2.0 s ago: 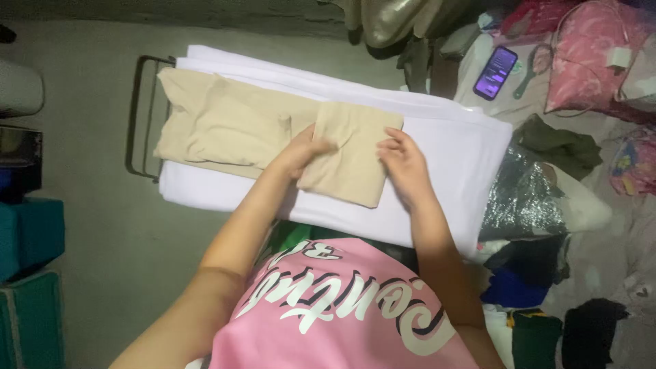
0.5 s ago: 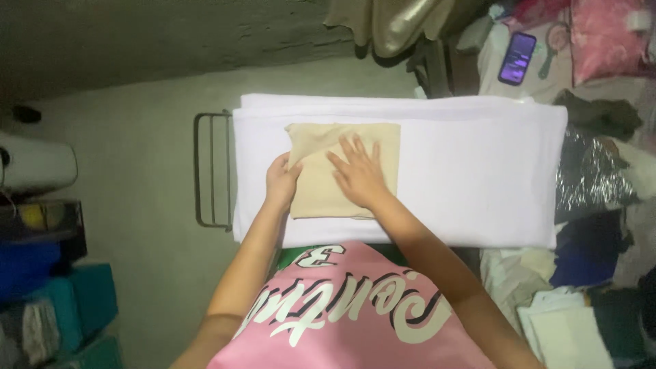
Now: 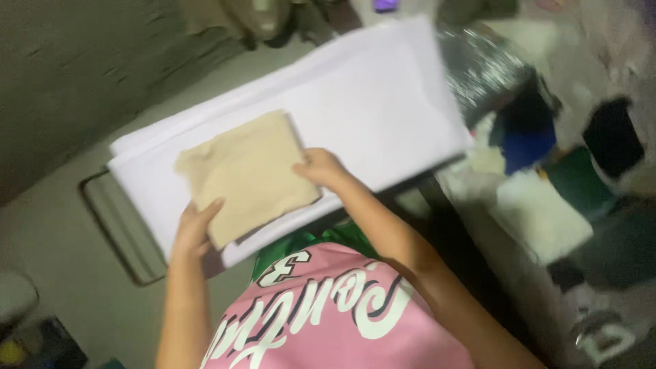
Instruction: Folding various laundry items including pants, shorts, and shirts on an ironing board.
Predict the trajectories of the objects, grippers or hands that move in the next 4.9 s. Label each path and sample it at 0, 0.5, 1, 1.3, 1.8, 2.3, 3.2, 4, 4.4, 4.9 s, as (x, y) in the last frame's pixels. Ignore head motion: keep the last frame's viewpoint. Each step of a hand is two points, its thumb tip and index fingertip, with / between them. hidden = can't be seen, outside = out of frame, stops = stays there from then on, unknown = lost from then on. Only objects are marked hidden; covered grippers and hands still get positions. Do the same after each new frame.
beige pants: (247, 178) (451, 226) (546, 249) (653, 263) outside outside outside hidden hidden hidden
pink printed shorts: hidden (531, 103) (531, 103) (531, 103) (531, 103) (550, 103) (543, 187) (434, 184) (434, 167) (443, 168)
left hand: (221, 202)/(213, 192) (397, 219)/(410, 200) (508, 216)/(494, 223) (600, 235)/(603, 223) (584, 193)/(596, 172) (607, 125)/(588, 121) (603, 214)/(593, 207) (521, 236)/(531, 231) (405, 231)/(421, 223) (398, 216)/(403, 203)
right hand: (294, 169)/(296, 161) (464, 255)/(468, 231) (548, 283)/(545, 275) (649, 295)/(652, 292) (643, 267)/outside (629, 240)/(647, 237) outside/(637, 183) (506, 196)/(496, 187) (565, 147)/(561, 134) (636, 143)/(605, 144)

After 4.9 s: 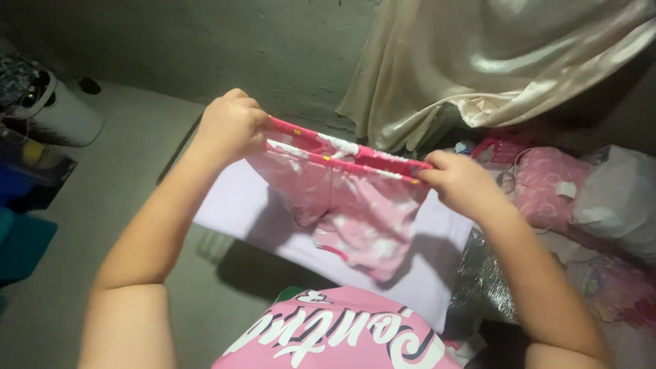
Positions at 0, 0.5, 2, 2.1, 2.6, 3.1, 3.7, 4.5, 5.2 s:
pink printed shorts: (346, 197) (367, 179) (420, 131) (398, 139) (343, 173) (346, 166) (328, 185) (379, 295) outside
left hand: (260, 128)/(271, 125) (255, 142)/(256, 132) (375, 121)/(399, 84) (362, 140)/(382, 103) (301, 208)/(308, 200) (330, 154)/(327, 132) (307, 180)/(290, 152) (356, 274)/(370, 239) outside
right hand: (437, 188)/(418, 177) (480, 215)/(482, 204) (455, 144)/(475, 118) (431, 173)/(438, 150) (367, 230)/(361, 216) (373, 176)/(395, 154) (347, 180)/(388, 175) (396, 317)/(408, 300) outside

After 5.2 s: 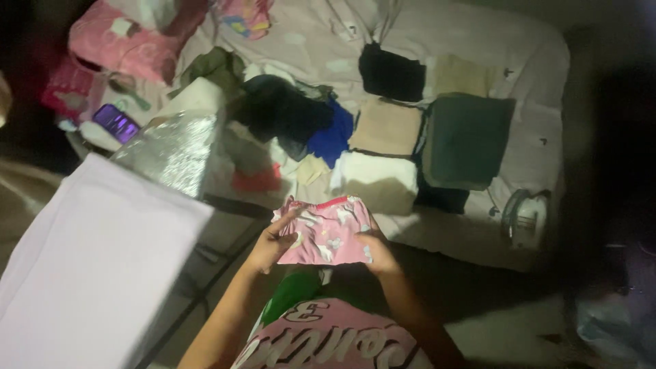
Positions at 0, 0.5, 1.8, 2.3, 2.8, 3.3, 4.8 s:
pink printed shorts: (324, 233) (374, 179) (460, 25) (460, 25) (460, 25) (460, 25) hidden
gray patterned shorts: (290, 133) (290, 133) (290, 133) (311, 146) (310, 123) (316, 158) (169, 290)
left hand: (295, 239)/(299, 215) (353, 168)/(356, 166) (325, 139)/(323, 138) (313, 151)/(310, 151) (305, 130)/(309, 127) (322, 160)/(326, 156) outside
right hand: (352, 246)/(353, 229) (399, 174)/(400, 159) (423, 76)/(423, 66) (336, 134)/(332, 129) (333, 124)/(329, 129) (311, 120)/(311, 128) (134, 288)/(104, 294)

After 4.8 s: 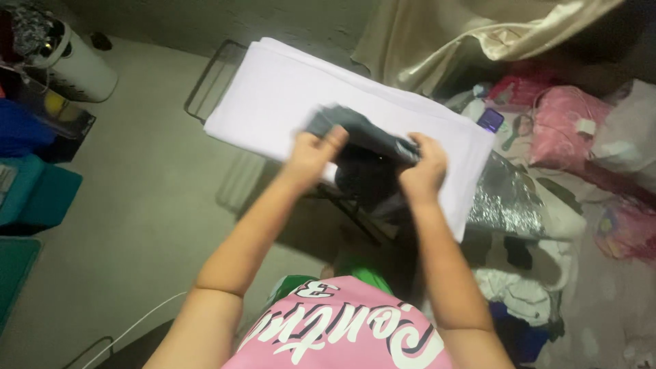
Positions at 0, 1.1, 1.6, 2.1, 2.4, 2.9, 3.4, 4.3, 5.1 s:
gray patterned shorts: (364, 159) (366, 157) (395, 140) (426, 125) (458, 108) (507, 17) (387, 125) (384, 106) (374, 113)
left hand: (341, 132)/(340, 150) (282, 186)/(285, 195) (342, 127)/(340, 121) (426, 131)/(431, 120) (418, 123)/(408, 101) outside (333, 190)/(355, 174) (361, 75)/(358, 68) (353, 92)/(348, 69)
right hand: (409, 157)/(411, 135) (419, 214)/(426, 186) (428, 170)/(427, 158) (456, 119)/(452, 98) (512, 89)/(512, 76) (596, 30)/(619, 10) (401, 208)/(405, 200) (416, 111)/(412, 114) (399, 105)/(406, 91)

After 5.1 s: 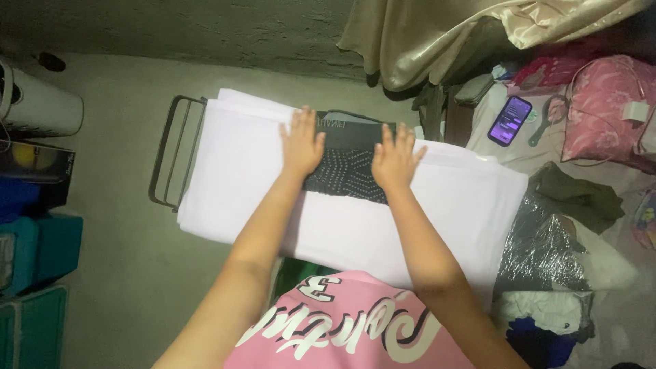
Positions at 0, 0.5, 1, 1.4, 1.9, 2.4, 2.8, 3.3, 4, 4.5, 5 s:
gray patterned shorts: (348, 157) (345, 186) (14, 325) (81, 263) outside stops
black shorts: hidden hidden hidden hidden outside outside outside (577, 368) outside (402, 285) (378, 269)
left hand: (323, 134)/(313, 109) (323, 159)/(303, 142) (233, 162)/(233, 138) (227, 176)/(212, 150) (328, 263)/(339, 242) (423, 277)/(433, 252) (470, 314)/(493, 308) (470, 311)/(484, 302) outside (335, 225)/(343, 233) (356, 286)/(366, 269)
right hand: (376, 143)/(382, 123) (379, 157)/(384, 153) (298, 160)/(306, 141) (307, 185)/(321, 172) (384, 257)/(394, 238) (458, 347)/(476, 340) (490, 365)/outside (529, 363)/(528, 359) outside (464, 292)/(465, 283) (407, 312)/(391, 263)

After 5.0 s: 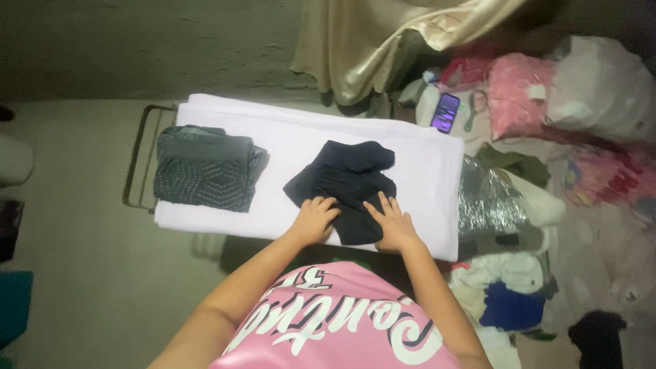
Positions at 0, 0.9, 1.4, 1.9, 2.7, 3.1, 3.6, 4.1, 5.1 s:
black shorts: (345, 188) (297, 178) (322, 192) (360, 116) (350, 143) (355, 127) (370, 159) (335, 170) (337, 179)
left hand: (332, 228)/(339, 210) (335, 194)/(321, 191) (326, 163)/(326, 155) (271, 91)/(276, 67) (309, 106)/(335, 80) (276, 99)/(282, 102) (301, 111)/(295, 103) (330, 191)/(341, 169) (295, 223)/(310, 209)
right hand: (381, 246)/(362, 202) (354, 199)/(356, 186) (348, 171)/(348, 148) (484, 98)/(466, 74) (412, 186)/(378, 141) (436, 119)/(462, 122) (458, 115)/(463, 109) (346, 177)/(366, 149) (385, 234)/(362, 214)

